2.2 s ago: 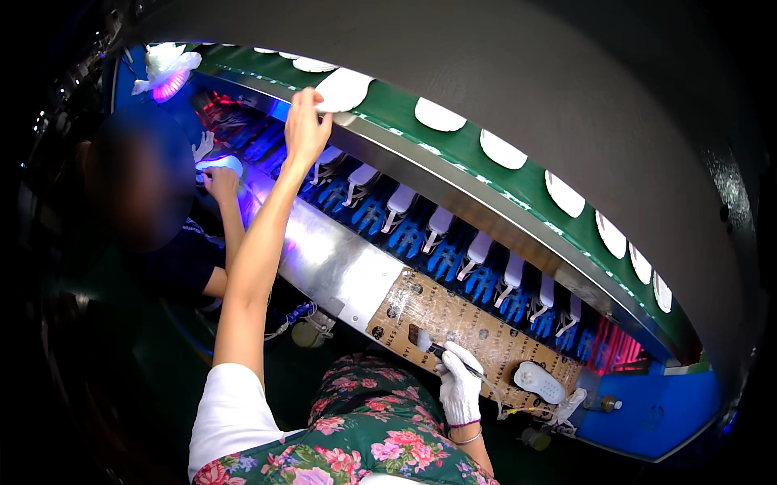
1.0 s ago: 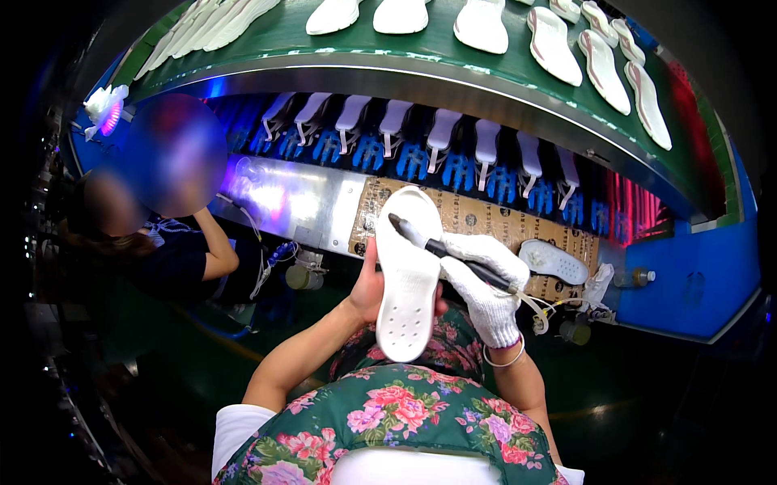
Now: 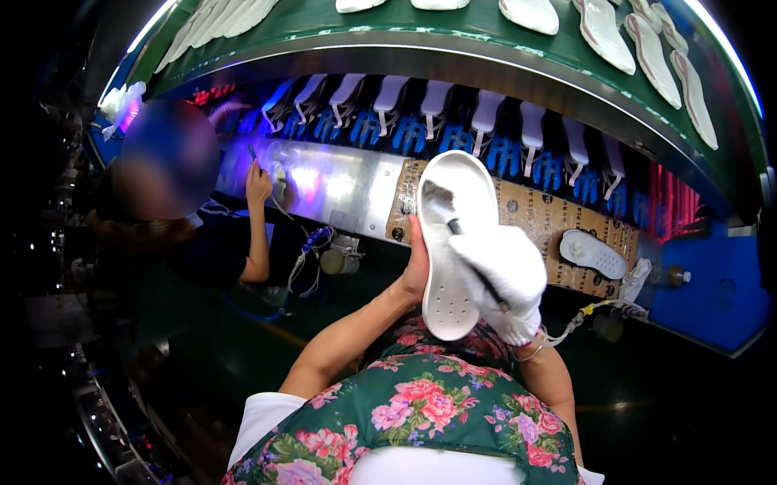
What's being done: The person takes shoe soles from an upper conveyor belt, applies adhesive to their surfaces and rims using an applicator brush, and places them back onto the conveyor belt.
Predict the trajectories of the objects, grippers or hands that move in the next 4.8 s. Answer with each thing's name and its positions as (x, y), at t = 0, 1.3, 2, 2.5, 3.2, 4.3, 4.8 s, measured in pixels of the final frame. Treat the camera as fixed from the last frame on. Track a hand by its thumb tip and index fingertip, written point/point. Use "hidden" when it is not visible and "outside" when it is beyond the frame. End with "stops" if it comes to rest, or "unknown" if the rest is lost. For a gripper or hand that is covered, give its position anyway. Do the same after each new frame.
white shoe sole with pink trim: (454, 245) (373, 184) (399, 169) (445, 198) (441, 227) (440, 197) (438, 206)
black-handled adhesive brush with tube: (464, 241) (419, 263) (413, 267) (405, 280) (411, 277) (482, 201) (462, 231)
left hand: (404, 209)/(474, 206) (316, 179)/(406, 172) (338, 147)/(435, 156) (425, 154)/(478, 191) (476, 203)/(463, 213) (426, 163)/(465, 171) (381, 185)/(437, 172)
right hand: (466, 257)/(464, 244) (416, 280)/(406, 266) (415, 291)/(405, 277) (413, 298)/(400, 285) (413, 288)/(405, 276) (483, 214)/(485, 195) (463, 245)/(465, 226)

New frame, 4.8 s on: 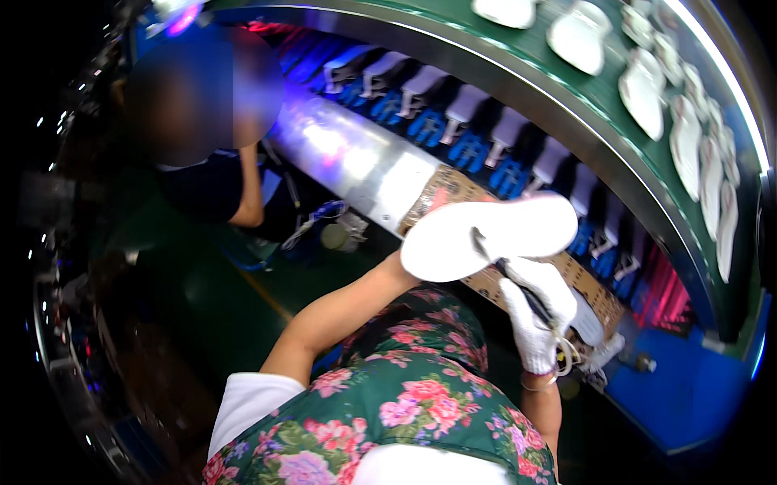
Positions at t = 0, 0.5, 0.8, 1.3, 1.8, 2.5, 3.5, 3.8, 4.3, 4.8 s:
white shoe sole with pink trim: (488, 236) (484, 223) (493, 232) (502, 231) (486, 208) (474, 175) (515, 181) (540, 211) (539, 221) (526, 199)
black-handled adhesive brush with tube: (510, 272) (518, 269) (538, 249) (525, 257) (503, 263) (485, 265) (475, 283) (461, 290) (460, 293) (456, 286)
left hand: (442, 197)/(497, 204) (426, 215)/(510, 219) (447, 232)/(509, 237) (462, 234)/(517, 240) (438, 208)/(506, 218) (418, 178)/(499, 188) (429, 162)/(520, 189) (466, 172)/(525, 200) (462, 184)/(520, 203) (463, 165)/(524, 182)
right hand: (506, 285)/(515, 270) (511, 289)/(524, 270) (519, 279)/(535, 252) (512, 274)/(531, 261) (498, 273)/(513, 260) (482, 276)/(491, 262) (469, 297)/(476, 279) (457, 305)/(458, 291) (459, 308)/(465, 292) (461, 299)/(467, 285)

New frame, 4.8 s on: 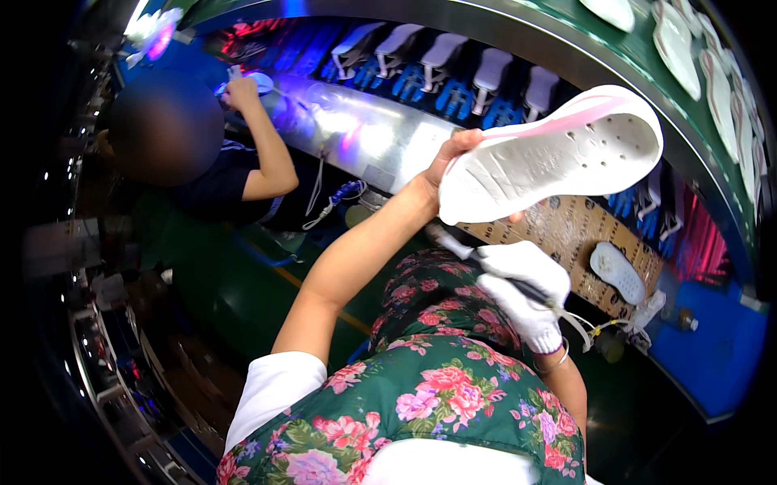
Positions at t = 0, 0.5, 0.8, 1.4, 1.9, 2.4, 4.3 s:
white shoe sole with pink trim: (550, 158) (508, 174) (494, 163) (355, 10) outside outside outside
white shoe sole with pink trim: outside outside outside outside outside outside (332, 151)
black-handled adhesive brush with tube: (483, 261) (560, 188) (509, 222) (543, 225) (527, 228) (516, 230) (550, 193)
left hand: (475, 127)/(545, 139) (465, 159)/(512, 166) (455, 150)/(502, 155) (264, 48)/outside outside outside (255, 114)/(264, 95)
right hand: (490, 274)/(495, 259) (564, 198)/(566, 178) (513, 229)/(509, 210) (545, 233)/(550, 215) (532, 235)/(538, 221) (522, 235)/(526, 224) (560, 213)/(564, 189)

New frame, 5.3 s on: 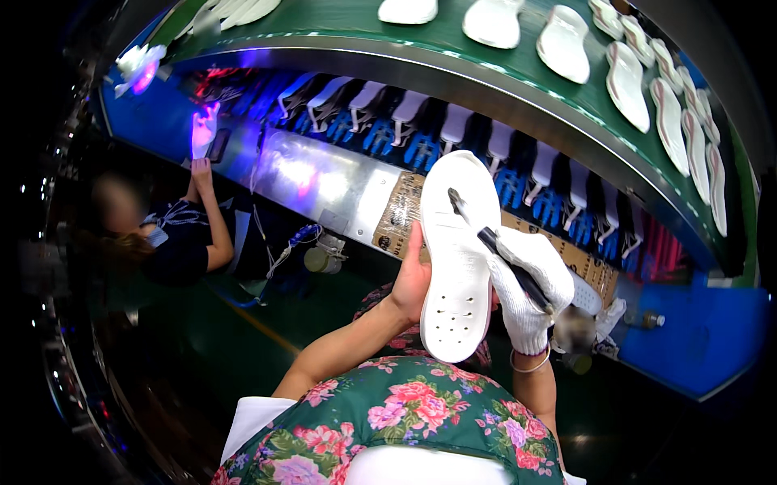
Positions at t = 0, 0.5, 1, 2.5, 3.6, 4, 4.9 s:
white shoe sole with pink trim: (458, 257) (462, 276) (432, 256) (397, 197) (431, 254) (432, 243) (451, 241)
black-handled adhesive brush with tube: (495, 245) (472, 278) (476, 254) (393, 309) (392, 299) (412, 283) (474, 270)
left hand: (404, 223)/(482, 231) (415, 236)/(477, 241) (376, 214)/(458, 229) (339, 164)/(429, 181) (466, 231)/(452, 237) (466, 227)/(450, 229) (414, 214)/(447, 220)
right hand: (490, 259)/(502, 242) (479, 289)/(482, 275) (466, 274)/(472, 257) (395, 321)/(393, 309) (395, 312)/(389, 299) (409, 298)/(407, 284) (458, 273)/(464, 255)

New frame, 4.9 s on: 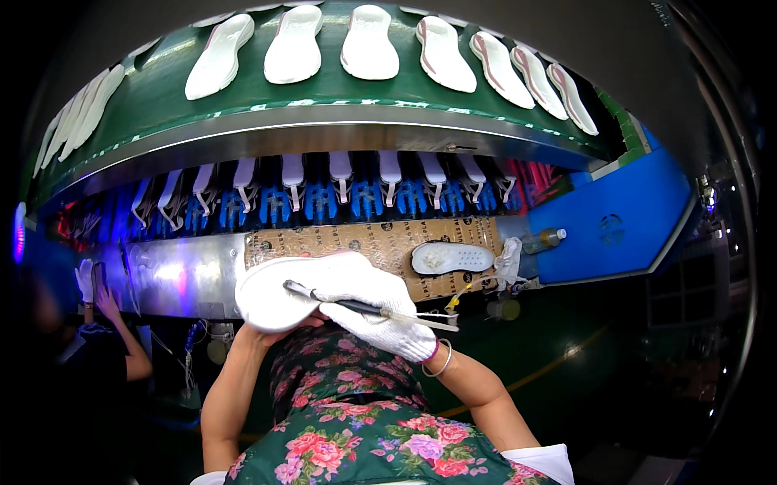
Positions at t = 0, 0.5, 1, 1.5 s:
white shoe sole with pink trim: (303, 289) (295, 286) (295, 280) (295, 274)
black-handled adhesive brush with tube: (340, 302) (320, 305) (294, 292) (311, 287)
left hand: (272, 275)/(306, 265) (250, 306)/(301, 267) unknown
right hand: (328, 312)/(323, 295) (324, 316)/(319, 301) (306, 313)/(296, 296) (313, 305)/(313, 287)

